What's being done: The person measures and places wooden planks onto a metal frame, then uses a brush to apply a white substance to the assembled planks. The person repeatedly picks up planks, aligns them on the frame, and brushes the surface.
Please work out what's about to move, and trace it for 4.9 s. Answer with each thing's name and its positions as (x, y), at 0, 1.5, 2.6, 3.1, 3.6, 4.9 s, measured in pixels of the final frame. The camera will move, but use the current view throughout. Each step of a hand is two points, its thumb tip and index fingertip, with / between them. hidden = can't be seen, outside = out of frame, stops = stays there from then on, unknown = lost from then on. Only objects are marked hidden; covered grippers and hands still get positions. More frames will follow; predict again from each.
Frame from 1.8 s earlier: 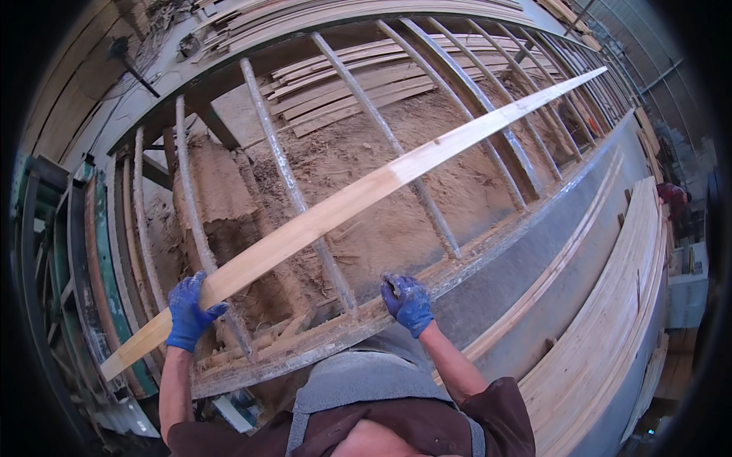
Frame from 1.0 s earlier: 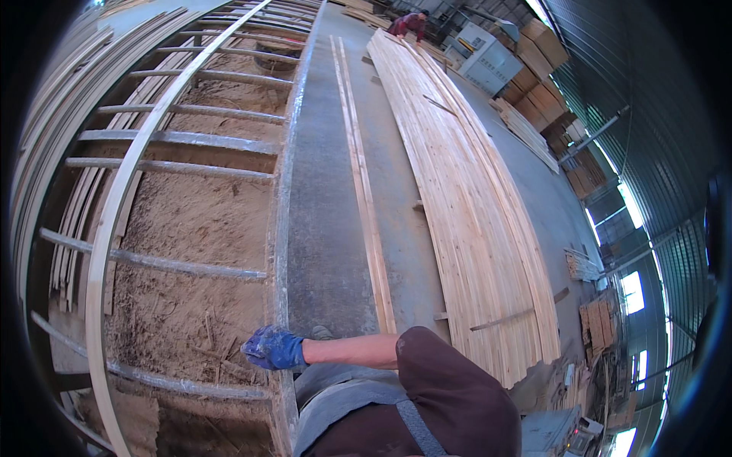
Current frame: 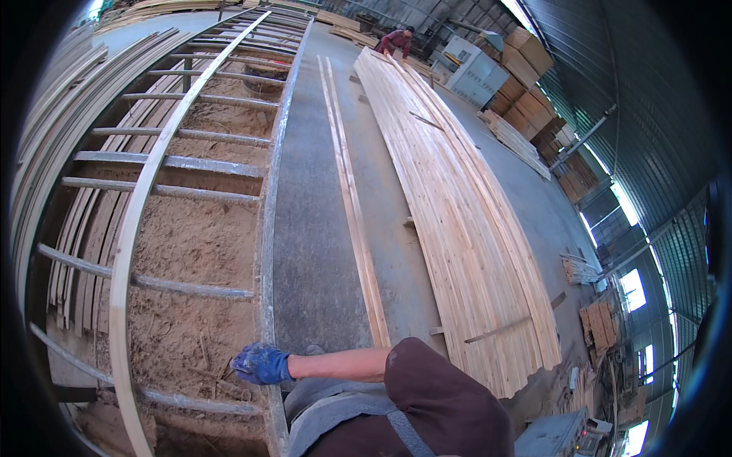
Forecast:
long pale finger-jointed wooden plank: (141, 194) (148, 438) stops
right hand: (241, 374)/(242, 367) outside outside outside unknown

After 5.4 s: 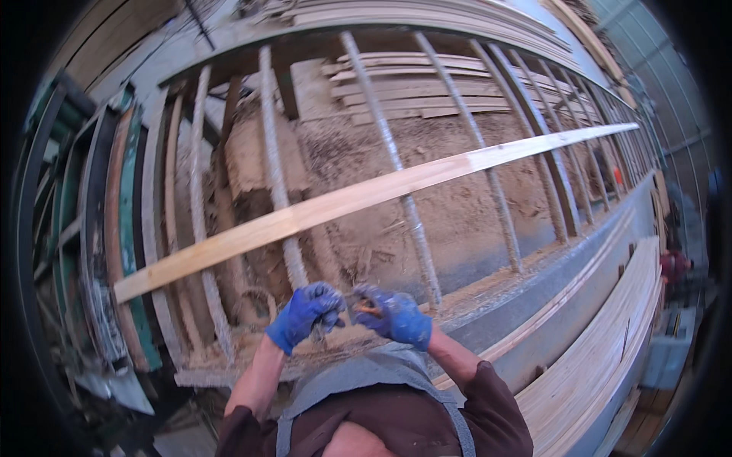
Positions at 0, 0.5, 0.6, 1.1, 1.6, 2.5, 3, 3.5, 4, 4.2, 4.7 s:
long pale finger-jointed wooden plank: (383, 189) (383, 189) (383, 189) (383, 189) (383, 189) (383, 189) (413, 167) (291, 117) stops
orange tape measure with yellow blade: (365, 306) (362, 295) (362, 296) (396, 300) (370, 261) (369, 262) (365, 273) (374, 265) (164, 330) (96, 316) hidden
left hand: (335, 295)/(337, 304) (348, 289)/(346, 299) (350, 289)/(347, 301) (315, 256)/(322, 266) (332, 226)/(326, 182) (328, 225)/(337, 191) (295, 236)/(293, 195) (325, 245)/(302, 219) (156, 328)/(166, 324) (93, 317)/(97, 313) (143, 311)/(141, 294)
right hand: (358, 316)/(358, 288) (358, 305)/(355, 266) (359, 307)/(355, 268) (394, 305)/(390, 287) (360, 264)/(363, 259) (362, 268)/(362, 260) (356, 276)/(353, 259) (368, 254)/(360, 244) (252, 325)/(245, 308) (298, 338)/(296, 329) (343, 404)/(341, 389)

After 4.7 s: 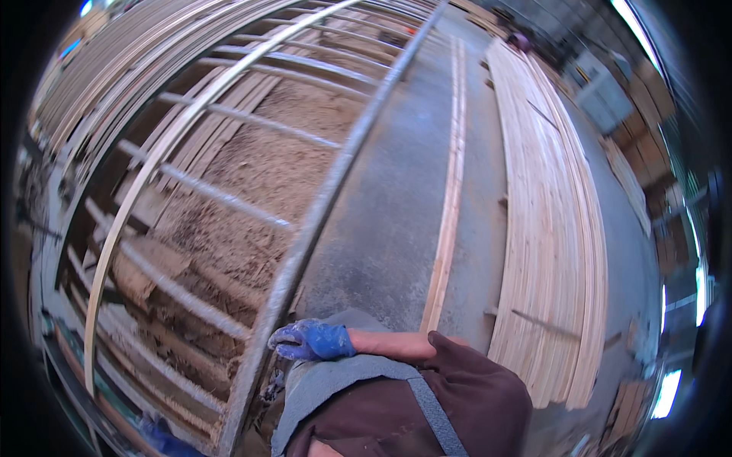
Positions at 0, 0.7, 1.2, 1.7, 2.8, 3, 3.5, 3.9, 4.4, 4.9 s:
long knotty wooden plank: (455, 183) (455, 183) (455, 183) (455, 183) (482, 230) (476, 222) (450, 223) (451, 166) (449, 113) (412, 105)
left hand: (151, 433)/(143, 423) (417, 324)/(412, 314) (443, 334)/(436, 326) (428, 357)/(419, 349) (446, 347)/(440, 351) (472, 303)/(467, 307) (418, 309)/(428, 326) (380, 324)/(383, 335) (432, 172)/(411, 174) (372, 209)/(359, 205)
right hand: (279, 355)/(272, 347) (439, 401)/(432, 402) (466, 374)/(458, 373) (442, 367)/(440, 368) (476, 339)/(470, 341) (456, 341)/(447, 341) (446, 277)/(432, 281) (418, 208)/(413, 215) (398, 194)/(391, 199) (408, 128)/(399, 136)

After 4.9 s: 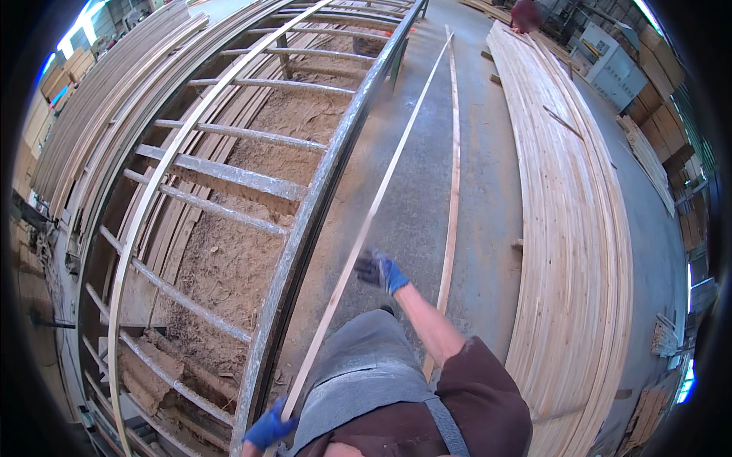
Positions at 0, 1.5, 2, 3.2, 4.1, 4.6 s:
long knotty wooden plank: (372, 215) (396, 125) (387, 110) (272, 145) (344, 61) (348, 44)
left hand: (299, 418)/(293, 400) (304, 434)/(292, 427) (302, 440)/(300, 433) (226, 433)/(211, 426) (273, 196)/(268, 213) (309, 143)/(284, 141)
right hand: (371, 246)/(360, 256) (402, 193)/(384, 200) (390, 170)/(365, 182) (284, 175)/(279, 184) (341, 75)/(326, 90) (327, 67)/(325, 75)

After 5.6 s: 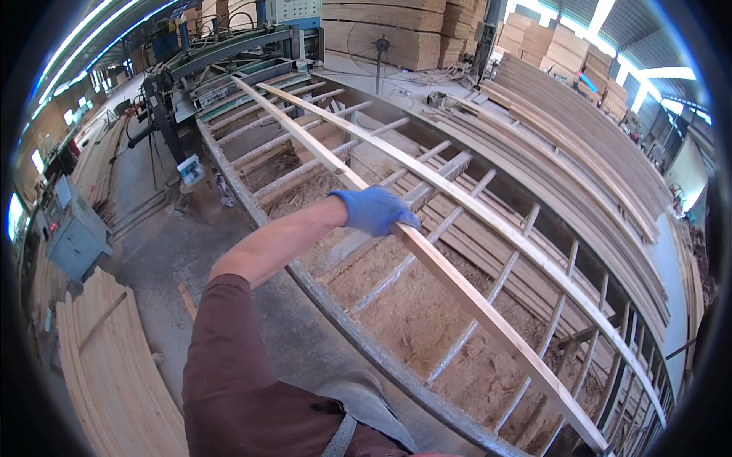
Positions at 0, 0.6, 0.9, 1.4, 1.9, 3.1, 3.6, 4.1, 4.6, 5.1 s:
long knotty wooden plank: (389, 217) (498, 239) (541, 364) outside hidden hidden hidden (630, 442) (567, 440) (564, 434)
left hand: (394, 229)/(415, 228) (493, 254)/(513, 258) (526, 371)/(538, 384) outside unknown

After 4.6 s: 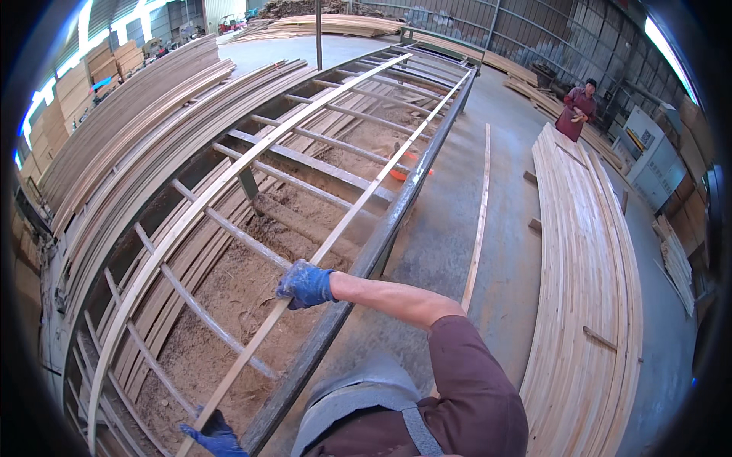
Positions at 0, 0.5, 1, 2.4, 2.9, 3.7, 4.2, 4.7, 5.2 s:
long knotty wooden plank: (307, 272) (311, 261) (242, 387) (386, 229) (436, 152) (460, 109) (450, 130) (408, 197) (306, 357)
left hand: (185, 426)/(196, 406) (181, 428)/(191, 417) (223, 401)/(242, 395) (324, 353)/(305, 348) (422, 193)/(408, 187) (437, 156)/(429, 161) (456, 144)/(445, 139) (487, 225)/(481, 238) (493, 364)/(493, 365)
right hand: (292, 307)/(290, 295) (283, 309)/(282, 300) (331, 285)/(323, 277) (436, 260)/(433, 248) (461, 216)/(457, 216) (464, 120)/(460, 110) (463, 130)/(453, 120) (441, 190)/(423, 184) (365, 314)/(335, 316)

